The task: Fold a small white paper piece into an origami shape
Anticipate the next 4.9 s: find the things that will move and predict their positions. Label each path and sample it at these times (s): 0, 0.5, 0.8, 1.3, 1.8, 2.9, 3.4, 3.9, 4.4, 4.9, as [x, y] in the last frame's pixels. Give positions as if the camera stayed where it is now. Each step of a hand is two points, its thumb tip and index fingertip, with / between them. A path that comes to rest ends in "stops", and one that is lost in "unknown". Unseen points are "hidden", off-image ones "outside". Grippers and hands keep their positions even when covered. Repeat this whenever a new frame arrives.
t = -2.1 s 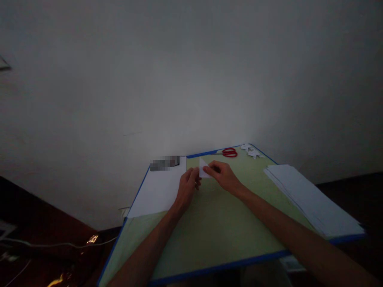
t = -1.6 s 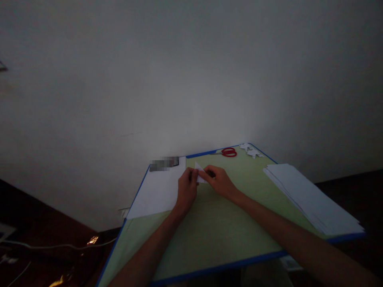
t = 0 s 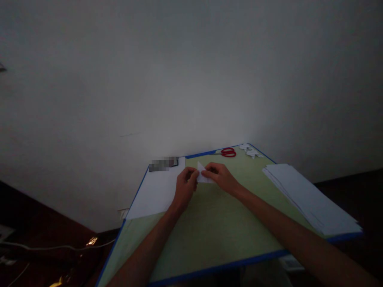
right hand: [202, 172]/[206, 175] [201, 171]/[203, 173] [203, 170]/[204, 173] [204, 169]/[204, 170] [202, 174]/[200, 166] [201, 178]/[197, 166] [202, 176]/[201, 166] [202, 177]/[203, 167] [201, 178]/[201, 166] [201, 180]/[199, 165]

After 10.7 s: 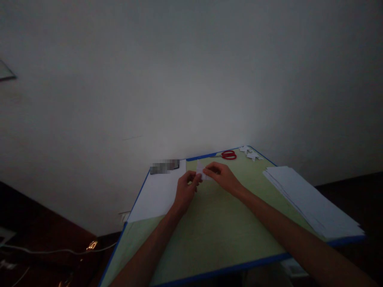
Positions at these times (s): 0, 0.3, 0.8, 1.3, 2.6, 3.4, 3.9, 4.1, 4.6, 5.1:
left hand: [202, 175]/[200, 179] [201, 173]/[200, 179] [200, 172]/[199, 177] [200, 173]/[200, 177] [197, 172]/[196, 178] [198, 173]/[197, 178] [196, 174]/[196, 178] stops

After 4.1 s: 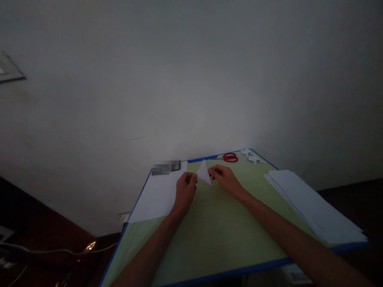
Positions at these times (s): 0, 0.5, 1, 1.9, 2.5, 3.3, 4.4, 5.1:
small folded white origami paper: [204, 173] [202, 172] [201, 171] [205, 174] [204, 173] [200, 172] [203, 180] [203, 183]
left hand: [197, 174]/[196, 179] [196, 173]/[195, 179] [197, 173]/[195, 179] [199, 175]/[198, 180] [208, 179]/[203, 171] [204, 176]/[203, 180] [205, 178]/[203, 179] [204, 180]/[201, 175]
right hand: [209, 170]/[208, 173] [208, 172]/[206, 173] [208, 172]/[206, 172] [208, 173]/[208, 162] [207, 173]/[211, 162] [209, 171]/[205, 166] [207, 175]/[205, 168] [208, 175]/[205, 173]

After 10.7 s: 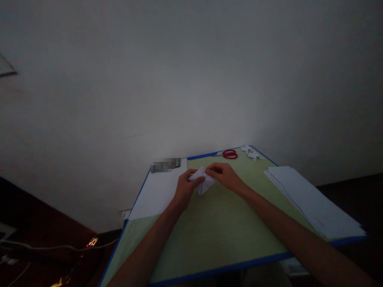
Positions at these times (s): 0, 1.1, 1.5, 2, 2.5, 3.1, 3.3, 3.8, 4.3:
right hand: [206, 172]/[205, 173] [207, 170]/[209, 176] [209, 173]/[204, 164] [206, 174]/[204, 166] [206, 173]/[205, 174] [205, 177]/[203, 174] [205, 175]/[205, 174] [205, 174]/[206, 173] [206, 174]/[208, 173]

